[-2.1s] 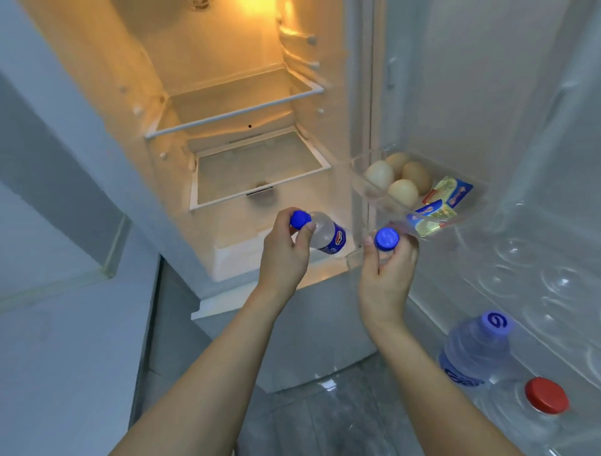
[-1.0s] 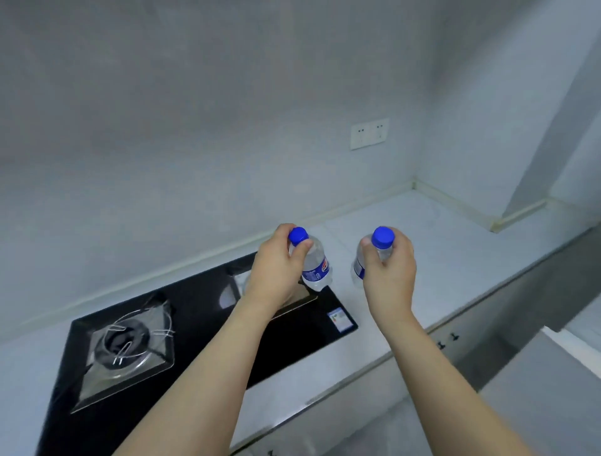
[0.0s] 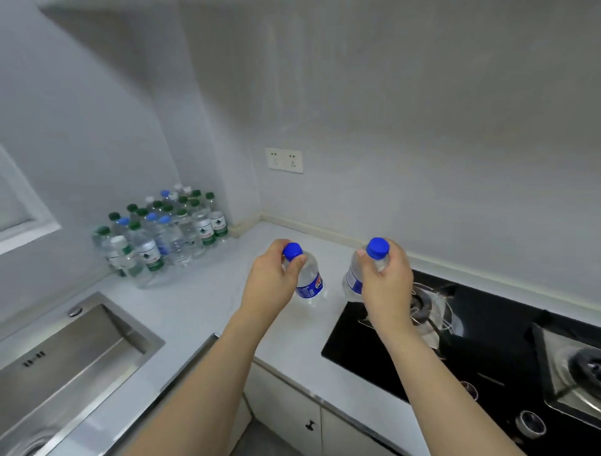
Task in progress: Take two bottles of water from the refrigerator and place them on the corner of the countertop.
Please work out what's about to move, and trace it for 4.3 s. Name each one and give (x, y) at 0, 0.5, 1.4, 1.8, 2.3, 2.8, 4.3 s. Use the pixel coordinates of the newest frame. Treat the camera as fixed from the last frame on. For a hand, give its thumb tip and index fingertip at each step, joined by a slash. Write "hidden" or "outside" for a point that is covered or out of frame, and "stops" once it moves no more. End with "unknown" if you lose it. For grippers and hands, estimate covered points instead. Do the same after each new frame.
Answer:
small water bottle with blue cap: (304, 274) (218, 254) (163, 253) (136, 265) (139, 260) (135, 257) hidden
small water bottle with blue cap: (363, 270) (256, 232) (192, 235) (161, 247) (150, 248) (149, 249) hidden
left hand: (299, 253)/(293, 244) (211, 238)/(207, 237) (160, 244)/(156, 243) (137, 259)/(133, 255) (140, 255)/(137, 253) (140, 251)/(135, 244) (519, 389)/(536, 352)
right hand: (362, 251)/(367, 249) (258, 221)/(262, 219) (187, 234)/(193, 228) (161, 250)/(164, 246) (155, 253)/(157, 246) (162, 247)/(170, 237) outside

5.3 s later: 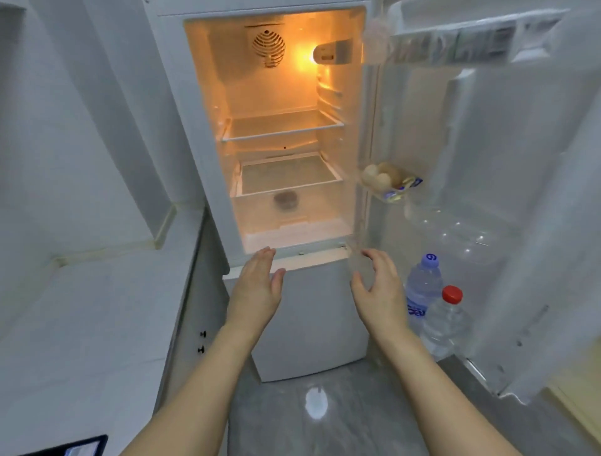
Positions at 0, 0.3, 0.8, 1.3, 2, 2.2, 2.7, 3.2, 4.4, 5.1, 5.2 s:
purple-tinted water bottle: (423, 290) (423, 290) (423, 295) (389, 266) (264, 296) (200, 356) hidden hidden hidden hidden hidden
clear water bottle with red cap: (443, 323) (446, 317) (450, 309) (451, 282) (335, 271) (269, 316) outside hidden hidden hidden hidden
left hand: (279, 272)/(271, 251) (366, 253)/(360, 237) (432, 268)/(435, 260) (391, 247)/(391, 240) (257, 283)/(251, 276) (182, 348)/(169, 343) unknown
right hand: (358, 275)/(362, 251) (427, 277)/(446, 262) (437, 297)/(445, 296) (432, 270)/(442, 264) (315, 265)/(320, 256) (248, 311)/(253, 302) outside unknown

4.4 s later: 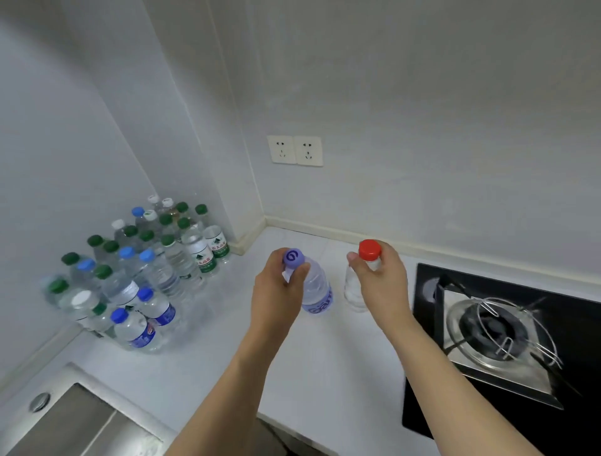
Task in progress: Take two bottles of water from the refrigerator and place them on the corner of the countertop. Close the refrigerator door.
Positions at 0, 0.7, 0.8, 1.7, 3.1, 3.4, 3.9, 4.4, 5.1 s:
purple-tinted water bottle: (311, 284) (182, 271) (179, 271) (193, 248) (209, 255) (209, 255) hidden hidden hidden
clear water bottle with red cap: (361, 277) (223, 257) (214, 256) (205, 232) (224, 242) (224, 242) hidden hidden hidden
left hand: (301, 265)/(297, 253) (185, 264)/(180, 258) (183, 265)/(178, 259) (200, 246)/(195, 243) (304, 206)/(299, 186) (409, 205)/(407, 176) outside outside unknown
right hand: (351, 254)/(359, 248) (221, 250)/(228, 245) (214, 253)/(219, 248) (208, 233)/(209, 226) (337, 215)/(343, 191) (464, 226)/(476, 195) outside outside unknown

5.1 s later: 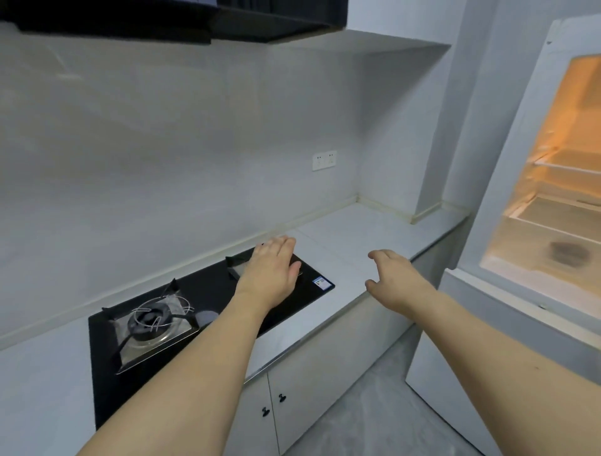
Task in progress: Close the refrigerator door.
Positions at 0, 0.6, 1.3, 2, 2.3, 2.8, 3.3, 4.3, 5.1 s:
left hand: (297, 261)/(292, 239) (391, 318)/(376, 284) outside/(590, 366) unknown
right hand: (369, 278)/(371, 252) (499, 343)/(483, 301) outside unknown

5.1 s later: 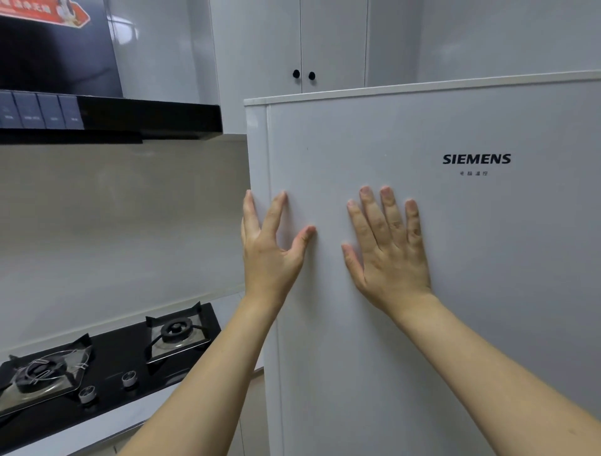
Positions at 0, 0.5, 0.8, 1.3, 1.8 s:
white refrigerator door: (441, 301) (437, 280) (438, 273) (451, 268) (465, 265)
left hand: (311, 228)/(286, 192) (323, 212)/(305, 182) (334, 206)/(319, 180) (353, 199)/(341, 176) (368, 196)/(358, 174)
right hand: (350, 237)/(360, 196) (354, 224)/(360, 190) (359, 217)/(366, 186) (374, 209)/(379, 182) (389, 207)/(390, 179)

